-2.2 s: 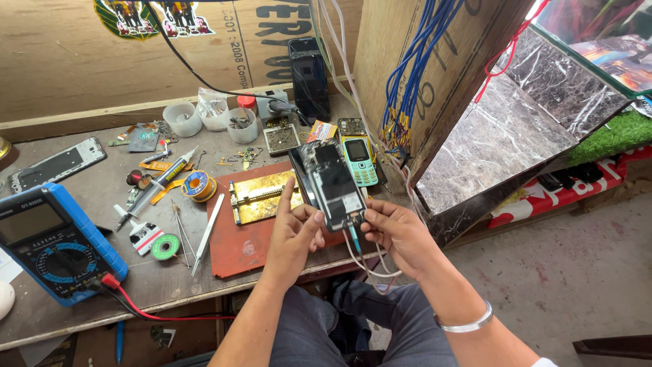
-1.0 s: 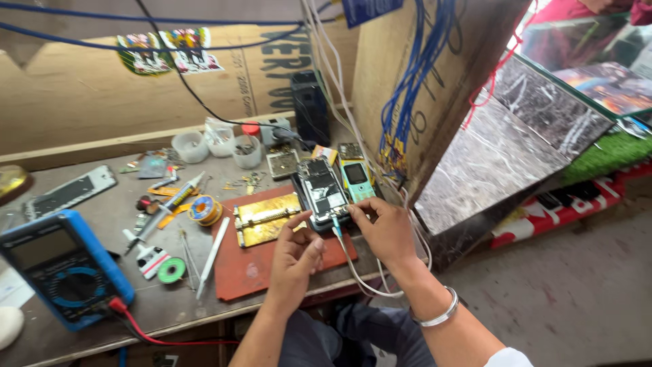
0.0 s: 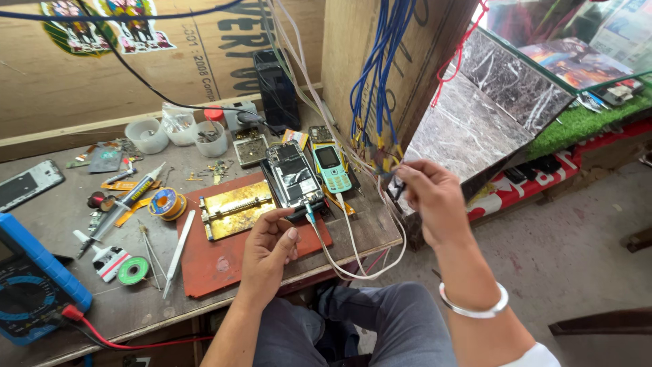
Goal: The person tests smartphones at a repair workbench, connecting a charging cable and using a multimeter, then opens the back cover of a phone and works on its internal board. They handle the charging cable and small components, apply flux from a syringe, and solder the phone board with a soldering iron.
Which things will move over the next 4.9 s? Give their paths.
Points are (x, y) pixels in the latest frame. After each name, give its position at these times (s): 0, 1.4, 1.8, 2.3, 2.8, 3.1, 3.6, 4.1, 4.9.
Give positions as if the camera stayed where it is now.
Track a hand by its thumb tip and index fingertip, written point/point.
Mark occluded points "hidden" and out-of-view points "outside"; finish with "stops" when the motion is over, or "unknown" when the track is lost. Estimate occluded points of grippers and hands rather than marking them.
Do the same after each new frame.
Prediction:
blue power lead with connectors: (385, 102) (394, 138) (397, 137) (386, 141) (372, 140) stops
small black connector piece: hidden hidden hidden hidden hidden hidden hidden (371, 206) (386, 246)
left hand: (292, 232)/(292, 213) (341, 187)/(326, 171) (402, 240)/(380, 198) (360, 207)/(368, 193) (359, 202)/(344, 196) (356, 205)/(338, 184) (355, 204)/(345, 172) (348, 202)/(336, 176) (356, 214)/(345, 192)
right hand: (402, 170)/(397, 169) (435, 210)/(403, 212) (419, 218)/(401, 209) (420, 204)/(402, 198) (399, 198)/(381, 192) (367, 200)/(367, 191) (356, 203)/(367, 199) (379, 206)/(376, 206) (402, 254)/(408, 244)

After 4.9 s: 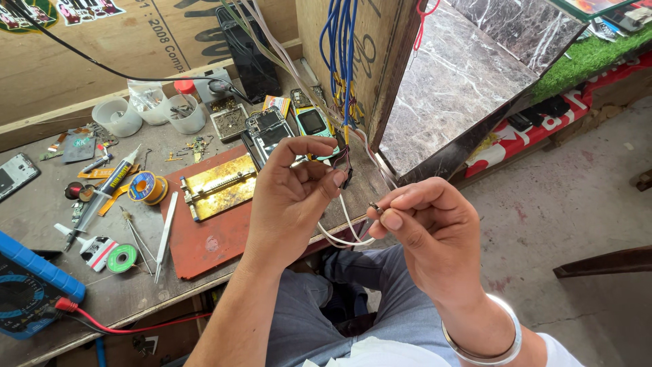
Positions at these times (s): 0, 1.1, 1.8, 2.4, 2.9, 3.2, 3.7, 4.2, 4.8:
blue power lead with connectors: (348, 92) (350, 93) (352, 94) (359, 90) (367, 89) (362, 89) (359, 90) (352, 85) (354, 82)
left hand: (342, 177)/(329, 154) (349, 187)/(344, 161) (354, 170)/(339, 137) (356, 167)/(348, 140) (353, 161)/(337, 144) (355, 165)/(358, 146) (362, 173)/(367, 158) (361, 157)/(359, 149) (366, 158)/(367, 147)
right hand: (394, 215)/(400, 204) (399, 200)/(399, 193) (390, 186)/(383, 177) (380, 160)/(380, 155) (378, 160)/(378, 158) (377, 163)/(373, 161) (385, 169)/(371, 166) (397, 162)/(400, 145) (388, 152)/(387, 142)

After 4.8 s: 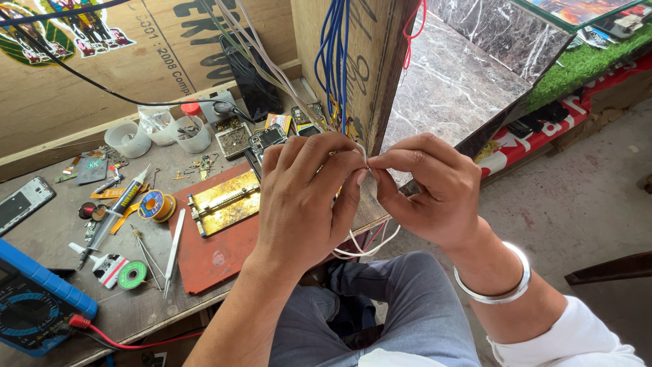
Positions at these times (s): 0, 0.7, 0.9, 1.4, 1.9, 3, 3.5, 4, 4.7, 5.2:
left hand: (359, 172)/(359, 162) (356, 179)/(352, 172) (359, 182)/(358, 174) (358, 182)/(358, 173) (356, 181)/(357, 174) (360, 187)/(361, 175) (355, 183)/(369, 171) (342, 177)/(345, 166) (358, 183)/(357, 171) (360, 186)/(358, 176)
right hand: (380, 166)/(378, 156) (404, 147)/(421, 161) (394, 171)/(408, 165) (386, 174)/(386, 161) (406, 164)/(414, 180) (380, 175)/(380, 167) (382, 172)/(386, 160) (421, 153)/(428, 172) (384, 174)/(375, 155) (379, 173)/(377, 166)

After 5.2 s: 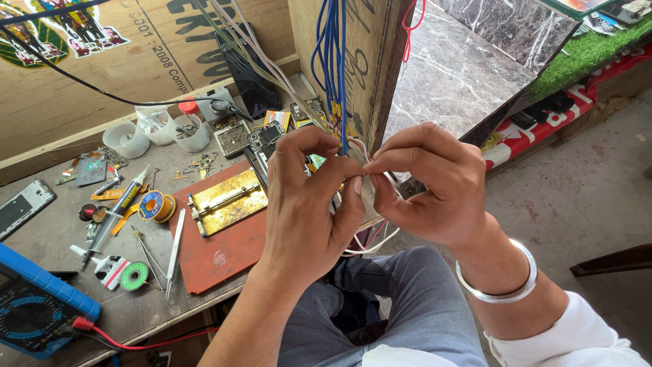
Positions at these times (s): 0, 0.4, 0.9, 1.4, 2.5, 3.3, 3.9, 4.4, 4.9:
blue power lead with connectors: (343, 107) (344, 120) (339, 115) (342, 115) (339, 112) stops
left hand: (358, 182)/(355, 172) (354, 207)/(356, 203) (352, 192)/(346, 187) (352, 184)/(352, 180) (351, 186)/(348, 185) (344, 172)/(346, 176) (346, 170)/(348, 175) (358, 178)/(355, 180) (347, 177)/(342, 180)
right hand: (377, 169)/(375, 162) (421, 121)/(425, 116) (388, 171)/(402, 154) (376, 177)/(370, 163) (413, 128)/(431, 135) (369, 168)/(373, 153) (368, 164)/(366, 157) (396, 128)/(398, 120) (401, 133)/(418, 141)

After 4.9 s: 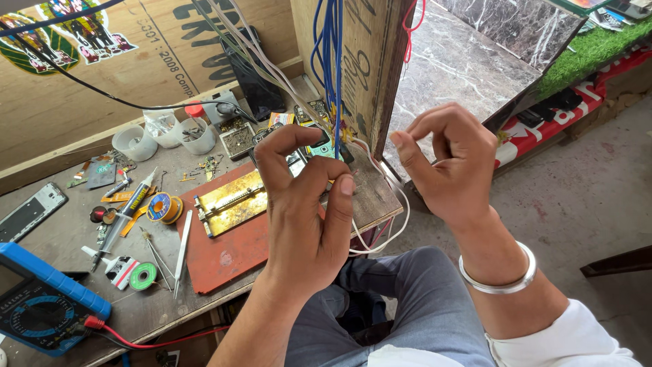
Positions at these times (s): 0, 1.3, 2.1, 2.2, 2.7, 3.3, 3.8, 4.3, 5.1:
blue power lead with connectors: (338, 112) (350, 114) (351, 114) (351, 114) (354, 114) (351, 115) stops
left hand: (348, 178)/(343, 181) (358, 187)/(360, 182) (363, 189)/(361, 182) (366, 189)/(361, 181) (369, 189)/(362, 182) (360, 183)/(357, 180) stops
right hand: (402, 134)/(419, 141) (389, 186)/(379, 177) (381, 187)/(380, 176) (381, 185)/(382, 176) (399, 176)/(387, 180) (386, 174)/(390, 154) (384, 173)/(372, 164) (379, 170)/(378, 162) (404, 155)/(415, 147)

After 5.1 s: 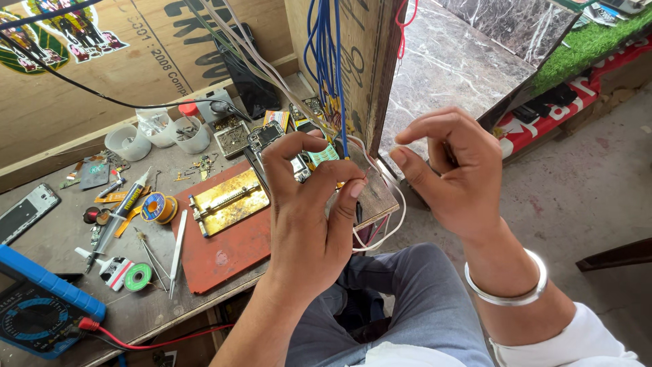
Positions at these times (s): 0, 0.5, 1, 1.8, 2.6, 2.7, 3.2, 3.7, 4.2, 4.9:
left hand: (355, 182)/(355, 178) (357, 186)/(360, 175) (357, 192)/(372, 184) (344, 177)/(347, 178) (357, 184)/(356, 180) (357, 185)/(355, 181) (347, 179)/(348, 180) (355, 182)/(352, 182) (347, 189)/(344, 191) (355, 189)/(355, 183)
right hand: (399, 151)/(411, 143) (386, 169)/(378, 158) (383, 178)/(386, 170) (392, 165)/(407, 155) (372, 173)/(366, 151) (373, 174)/(369, 151) (378, 174)/(368, 159) (372, 175)/(368, 165) (410, 141)/(412, 136) (380, 184)/(374, 165)

